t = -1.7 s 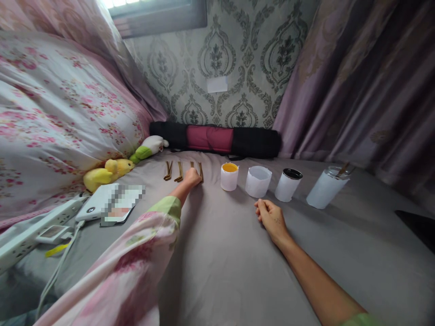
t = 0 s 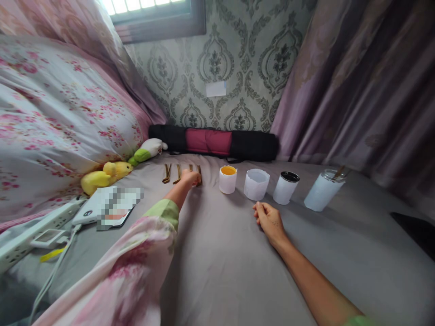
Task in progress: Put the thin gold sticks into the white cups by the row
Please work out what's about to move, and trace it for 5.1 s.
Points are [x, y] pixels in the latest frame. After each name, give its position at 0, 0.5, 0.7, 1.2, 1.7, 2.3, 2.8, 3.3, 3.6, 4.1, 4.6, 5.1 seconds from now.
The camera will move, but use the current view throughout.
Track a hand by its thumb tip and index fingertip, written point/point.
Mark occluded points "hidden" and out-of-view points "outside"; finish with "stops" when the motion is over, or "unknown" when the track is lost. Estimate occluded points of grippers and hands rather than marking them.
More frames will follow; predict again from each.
thin gold stick with bent end: [200, 172] [203, 173] [204, 175] [206, 178] [207, 178] [207, 172] [221, 169] [239, 171] [251, 177] [258, 191] [264, 197] [266, 201]
left hand: [201, 177]/[200, 177] [204, 177]/[205, 176] [205, 179]/[206, 178] [213, 185]/[212, 182] [217, 188]/[217, 187] [219, 190]/[220, 186] [224, 194]/[228, 189] [227, 198]/[232, 193] [229, 201]/[235, 196] [233, 204]/[238, 199] [236, 208]/[240, 202] [237, 209]/[241, 204]
right hand: [256, 202]/[253, 209] [257, 202]/[253, 209] [257, 202]/[253, 209] [256, 202]/[253, 209] [256, 203]/[253, 209] [257, 203]/[254, 209] [258, 202]/[254, 208] [258, 202]/[254, 206] [259, 202]/[254, 204] [256, 203]/[254, 200] stops

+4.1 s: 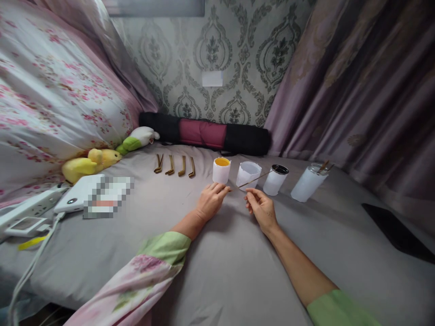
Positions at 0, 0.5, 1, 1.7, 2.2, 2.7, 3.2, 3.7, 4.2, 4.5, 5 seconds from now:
thin gold stick with bent end: [250, 182] [256, 187] [257, 191] [258, 191] [259, 191] [255, 192] stops
left hand: [226, 194]/[231, 189] [229, 197]/[232, 192] [230, 198]/[234, 194] [229, 195]/[234, 194] [233, 198]/[237, 194] [234, 197]/[238, 196] [231, 197]/[234, 195] stops
right hand: [249, 193]/[246, 190] [249, 191]/[247, 189] [251, 191]/[247, 191] [253, 191]/[250, 191] [253, 190]/[251, 190] [253, 191]/[251, 191] [262, 188]/[260, 189] [284, 180]/[278, 184] [287, 181]/[281, 185] [284, 180]/[279, 184] [282, 180]/[279, 184]

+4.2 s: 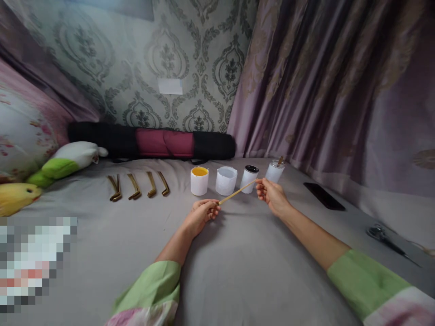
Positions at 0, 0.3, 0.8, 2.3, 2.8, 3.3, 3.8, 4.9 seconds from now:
thin gold stick with bent end: [236, 193] [236, 192] [237, 194] [256, 189] [278, 171] [294, 158] [299, 151] hidden
right hand: [262, 178]/[258, 182] [260, 178]/[256, 182] [258, 178]/[256, 182] [279, 175]/[277, 178] [306, 156]/[303, 158] [321, 145]/[317, 146] [323, 137]/[318, 138] unknown

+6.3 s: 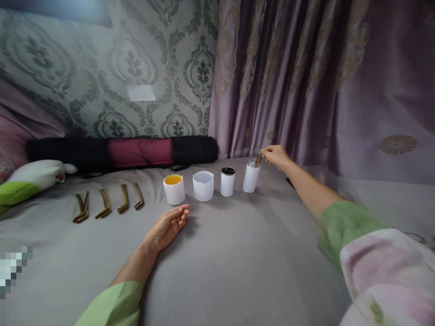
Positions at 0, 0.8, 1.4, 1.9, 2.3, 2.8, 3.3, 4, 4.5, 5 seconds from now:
right hand: [261, 151]/[260, 153] [258, 154]/[259, 156] [258, 158]/[259, 158] [258, 156]/[259, 158] [261, 154]/[261, 157] [265, 153]/[264, 156] [271, 155]/[269, 156] [268, 163]/[266, 164] [249, 178]/[248, 178] [214, 196]/[211, 200]

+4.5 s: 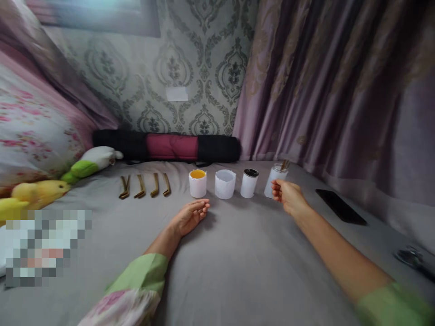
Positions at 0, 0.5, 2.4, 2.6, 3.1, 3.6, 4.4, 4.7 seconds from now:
right hand: [273, 182]/[272, 183] [234, 195]/[231, 199] [228, 200]/[224, 208] stops

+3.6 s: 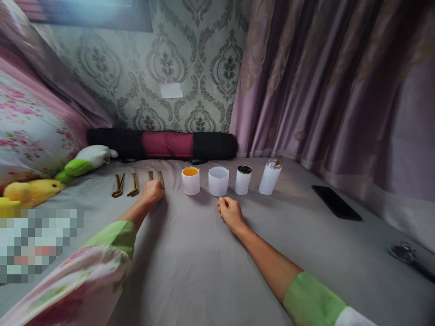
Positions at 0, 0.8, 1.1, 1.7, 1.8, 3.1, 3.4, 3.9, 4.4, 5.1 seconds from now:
thin gold stick with bent end: [162, 179] [162, 179] [158, 179] hidden hidden [169, 187] [169, 187] [171, 185] [174, 173] [198, 173]

